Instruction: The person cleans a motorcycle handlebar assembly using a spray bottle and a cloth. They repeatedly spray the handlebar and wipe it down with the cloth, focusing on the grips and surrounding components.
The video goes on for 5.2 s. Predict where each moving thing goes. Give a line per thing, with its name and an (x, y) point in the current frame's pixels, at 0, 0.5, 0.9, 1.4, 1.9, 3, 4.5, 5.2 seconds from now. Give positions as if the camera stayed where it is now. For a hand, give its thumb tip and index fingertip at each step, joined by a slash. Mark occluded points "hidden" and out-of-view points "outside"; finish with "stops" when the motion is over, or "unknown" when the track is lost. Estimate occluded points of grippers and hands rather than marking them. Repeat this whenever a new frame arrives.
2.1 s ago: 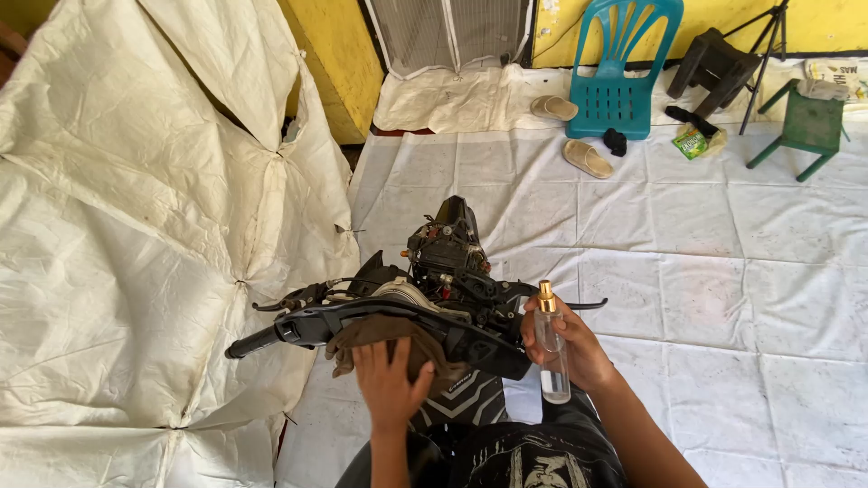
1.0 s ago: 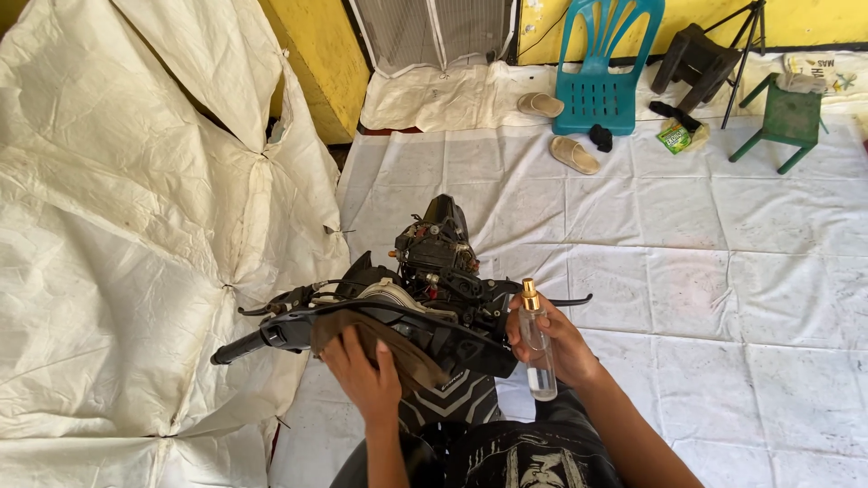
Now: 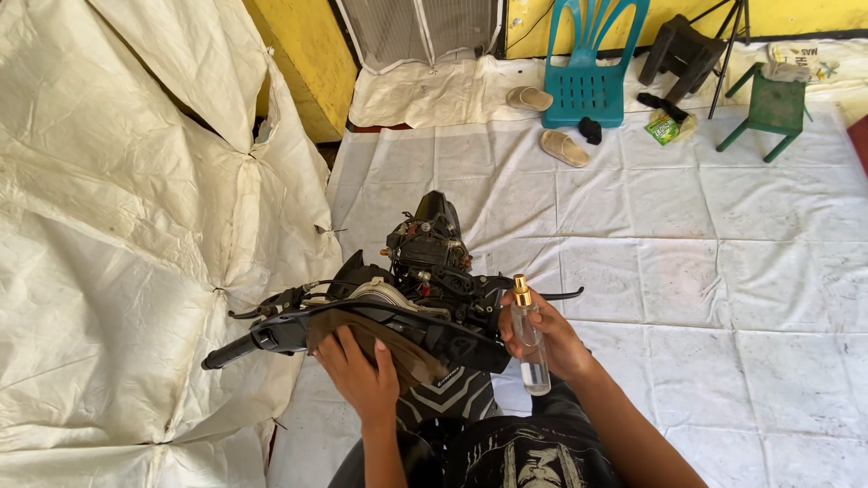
brown cleaning cloth: (369, 342) (378, 348) (382, 344) (372, 343) (381, 344) (379, 339) (373, 358) (379, 368)
left hand: (380, 342)/(348, 325) (401, 347)/(371, 334) (412, 347)/(381, 332) (372, 336)/(349, 325) (407, 345)/(373, 332) (407, 349)/(379, 328) (359, 354)/(330, 347) (383, 363)/(353, 357)

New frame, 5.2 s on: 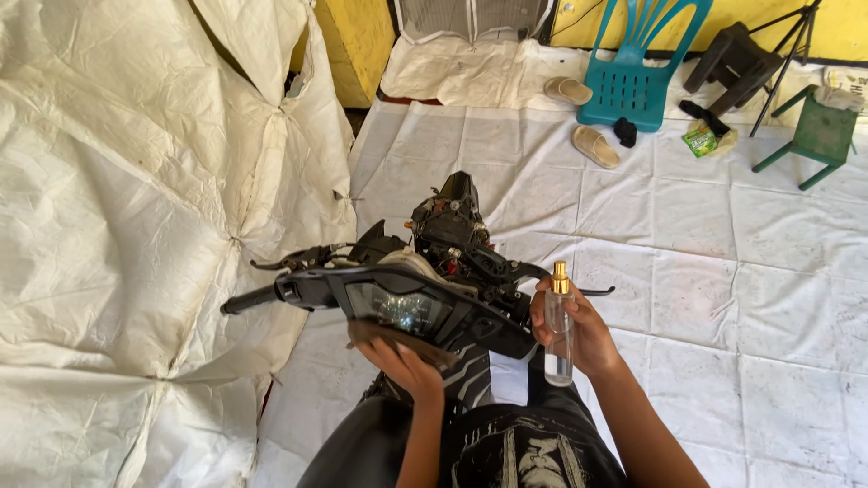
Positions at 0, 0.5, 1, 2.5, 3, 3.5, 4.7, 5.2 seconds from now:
brown cleaning cloth: (399, 343) (398, 332) (399, 316) (396, 317) (395, 321) (386, 314) (402, 309) (406, 308)
left hand: (402, 339)/(376, 328) (418, 341)/(407, 329) (415, 318)/(399, 307) (417, 326)/(395, 308) (406, 325)/(383, 298) (385, 304)/(367, 284) (459, 315)/(436, 293) (432, 314)/(410, 294)

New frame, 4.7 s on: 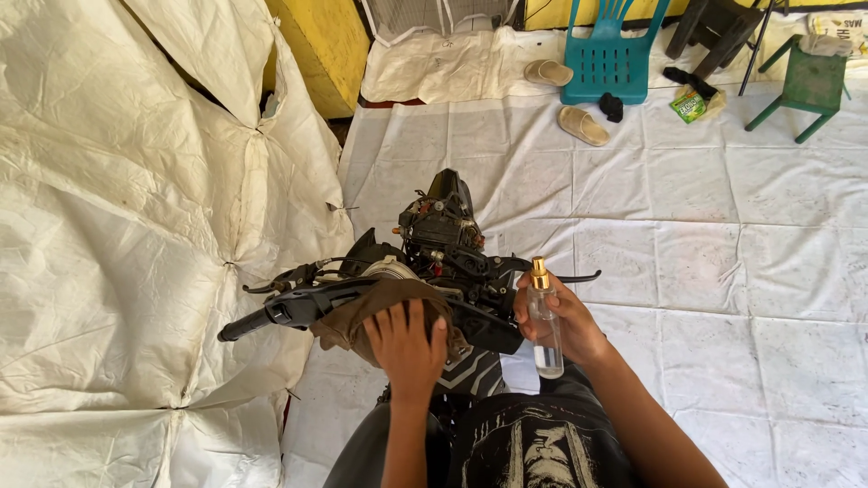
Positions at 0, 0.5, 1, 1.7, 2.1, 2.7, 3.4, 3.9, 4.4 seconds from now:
brown cleaning cloth: (385, 317) (388, 316) (393, 323) (396, 328) (400, 330) (401, 332) (399, 333) (391, 319) (393, 325)
left hand: (442, 316)/(417, 297) (414, 319)/(391, 301) (442, 324)/(420, 308) (465, 335)/(441, 317) (474, 344)/(453, 321) (476, 349)/(460, 327) (452, 340)/(443, 320) (407, 318)/(377, 302) (434, 330)/(395, 310)

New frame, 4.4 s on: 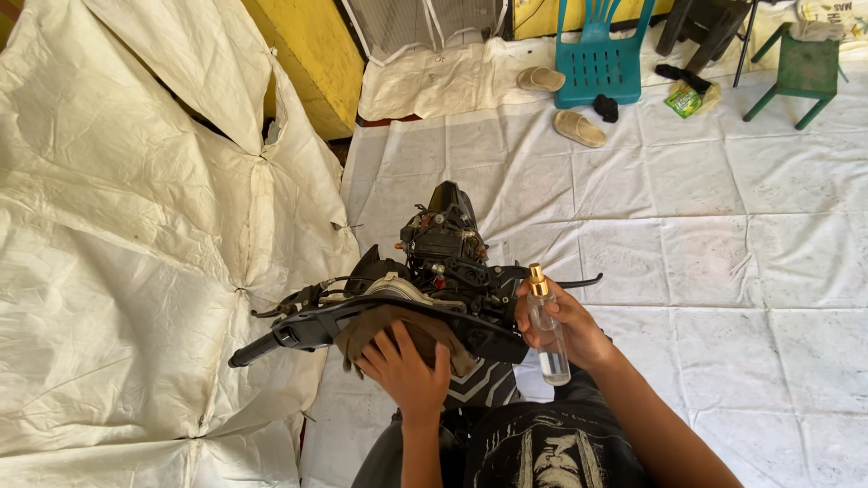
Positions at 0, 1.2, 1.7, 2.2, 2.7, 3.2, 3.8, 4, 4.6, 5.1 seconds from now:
brown cleaning cloth: (400, 338) (393, 360) (386, 357) (391, 356) (403, 356) (402, 347) (402, 349) (399, 342) (403, 341) (396, 339)
left hand: (441, 341)/(401, 323) (383, 366)/(359, 350) (373, 358)/(344, 339) (387, 357)/(355, 343) (417, 365)/(383, 353) (408, 355)/(375, 337) (413, 351)/(381, 334) (418, 351)/(386, 333) (427, 348)/(396, 326) (428, 348)/(401, 330)

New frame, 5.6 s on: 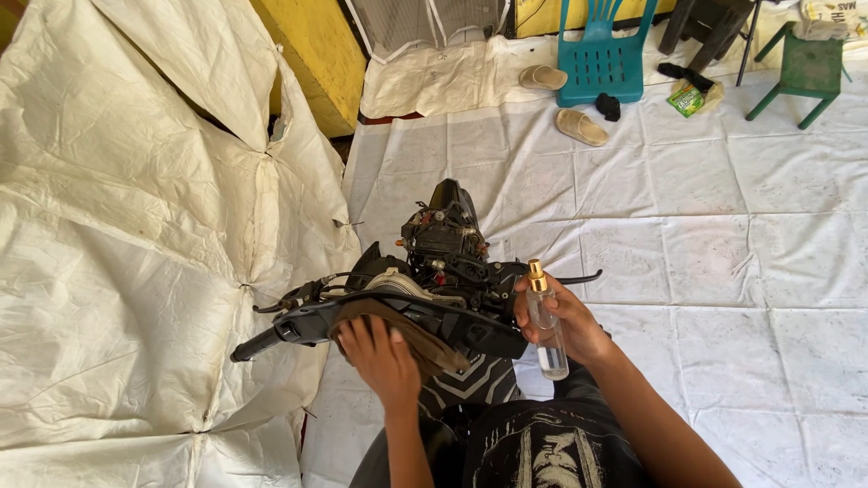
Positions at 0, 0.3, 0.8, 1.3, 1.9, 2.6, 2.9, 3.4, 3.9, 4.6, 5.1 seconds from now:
brown cleaning cloth: (395, 332) (392, 332) (395, 335) (373, 338) (377, 336) (376, 337) (377, 333) (366, 330) (362, 330) (353, 325) (385, 334)
left hand: (393, 333)/(379, 318) (406, 336)/(384, 316) (409, 339)/(388, 322) (359, 328)/(330, 316) (372, 329)/(341, 315) (366, 329)/(335, 319) (367, 321)/(336, 309) (353, 314)/(320, 305) (349, 311)/(318, 307) (339, 304)/(308, 301) (388, 328)/(362, 317)

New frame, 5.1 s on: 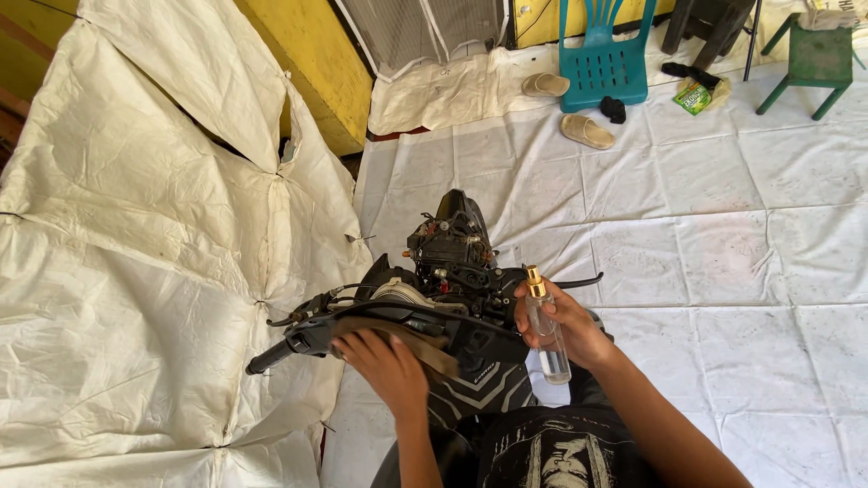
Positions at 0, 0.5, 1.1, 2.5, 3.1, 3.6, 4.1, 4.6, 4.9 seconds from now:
brown cleaning cloth: (392, 344) (405, 346) (405, 343) (415, 353) (409, 347) (422, 348) (412, 350) (423, 344) (419, 347)
clear spray bottle with gold nozzle: (547, 328) (545, 327) (545, 328) (547, 310) (549, 311) (551, 308) (550, 308) (545, 311) (542, 313)
left hand: (395, 339)/(369, 329) (437, 353)/(412, 335) (418, 338)/(395, 324) (473, 320)/(432, 314) (429, 324)/(397, 322) (472, 326)/(436, 313) (433, 328)/(405, 320) (458, 321)/(427, 318) (450, 326)/(411, 327)
right hand: (544, 304)/(518, 294) (544, 305)/(516, 294) (544, 303)/(516, 295) (527, 285)/(501, 293) (530, 284)/(503, 290) (534, 280)/(507, 287) (532, 283)/(505, 289) (528, 288)/(501, 292) (525, 291)/(498, 293)

